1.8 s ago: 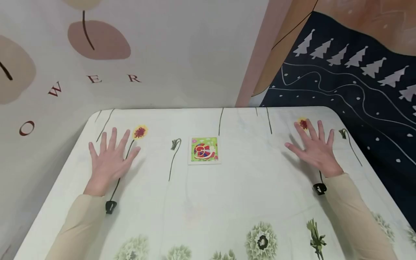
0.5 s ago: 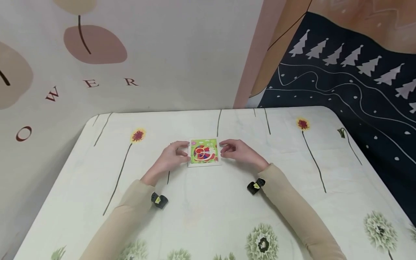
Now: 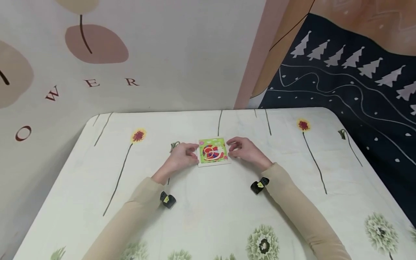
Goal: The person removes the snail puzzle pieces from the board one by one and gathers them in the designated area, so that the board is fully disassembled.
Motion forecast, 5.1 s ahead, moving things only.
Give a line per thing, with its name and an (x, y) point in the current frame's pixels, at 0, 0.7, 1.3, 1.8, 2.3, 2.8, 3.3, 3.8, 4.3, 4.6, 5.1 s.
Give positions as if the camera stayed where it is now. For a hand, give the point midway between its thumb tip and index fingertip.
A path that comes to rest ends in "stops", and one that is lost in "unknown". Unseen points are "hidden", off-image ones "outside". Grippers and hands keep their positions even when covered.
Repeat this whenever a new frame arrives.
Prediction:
wooden snail puzzle board: (213, 152) (229, 151) stops
pink and green corner puzzle piece: (203, 143) (219, 143) stops
green edge puzzle piece: (212, 142) (228, 142) stops
green corner puzzle piece: (220, 142) (236, 141) stops
left hand: (192, 154) (208, 154) (208, 151) (212, 152) (221, 168) stops
right hand: (222, 148) (239, 148) (239, 145) (238, 144) (229, 143) (219, 143) (213, 143) stops

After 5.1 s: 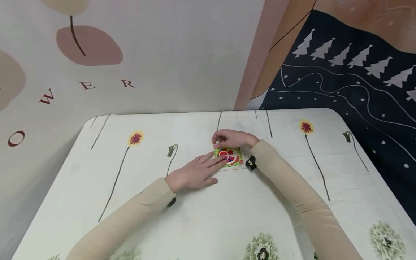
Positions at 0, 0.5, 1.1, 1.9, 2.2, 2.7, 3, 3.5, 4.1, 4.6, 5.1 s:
right hand: (209, 146) (209, 145) (209, 146) (217, 143) (217, 143) (216, 142) (216, 141) (211, 143) (209, 144) (209, 143) (213, 140)

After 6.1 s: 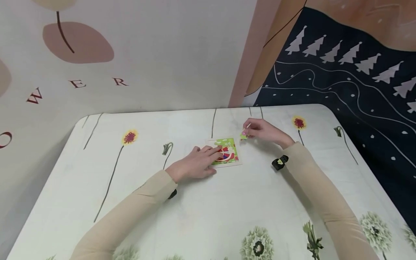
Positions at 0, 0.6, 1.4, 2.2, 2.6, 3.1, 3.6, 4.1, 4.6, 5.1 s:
pink and green corner puzzle piece: (244, 136) (255, 139) (262, 141) (255, 138) (248, 132) stops
right hand: (238, 131) (250, 135) (257, 138) (246, 135) (240, 128) (240, 126) (237, 124) (226, 135) (213, 143) (211, 145)

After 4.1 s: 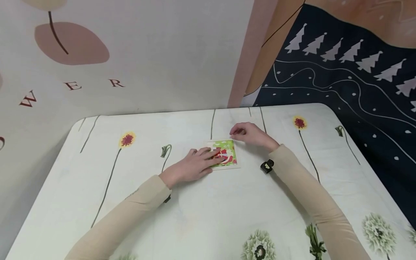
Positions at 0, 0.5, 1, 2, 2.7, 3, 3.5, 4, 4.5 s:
green edge puzzle piece: (220, 144) (220, 144) (220, 144) (219, 144) (220, 142) (222, 140) (222, 138) (224, 139) (231, 139)
right hand: (226, 136) (212, 145) (210, 146) (212, 143) (215, 141) (216, 139) (216, 137) (220, 139) (228, 138)

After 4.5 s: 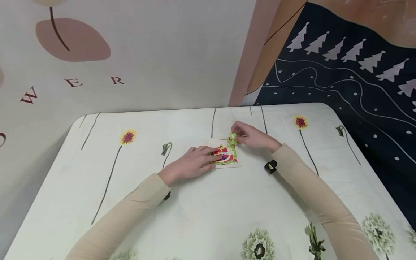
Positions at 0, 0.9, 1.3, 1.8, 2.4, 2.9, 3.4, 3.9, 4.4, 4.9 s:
green edge puzzle piece: (232, 137) (247, 133) (255, 130) (260, 129) stops
right hand: (228, 137) (243, 132) (251, 128) (254, 126) (252, 126) (253, 127) (253, 127) (254, 125) (251, 124) (234, 139)

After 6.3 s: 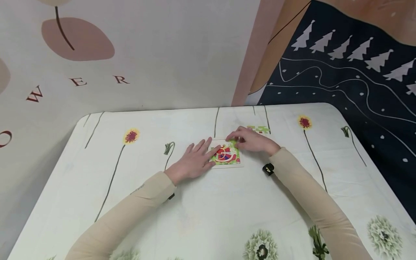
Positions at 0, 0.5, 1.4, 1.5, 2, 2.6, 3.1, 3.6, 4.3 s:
green corner puzzle piece: (233, 144) (233, 143) (234, 142) (234, 141) (235, 141) (242, 138) (253, 134) (262, 132) (276, 130)
right hand: (225, 143) (225, 142) (225, 141) (226, 139) (230, 137) (237, 134) (249, 131) (258, 126) (270, 124)

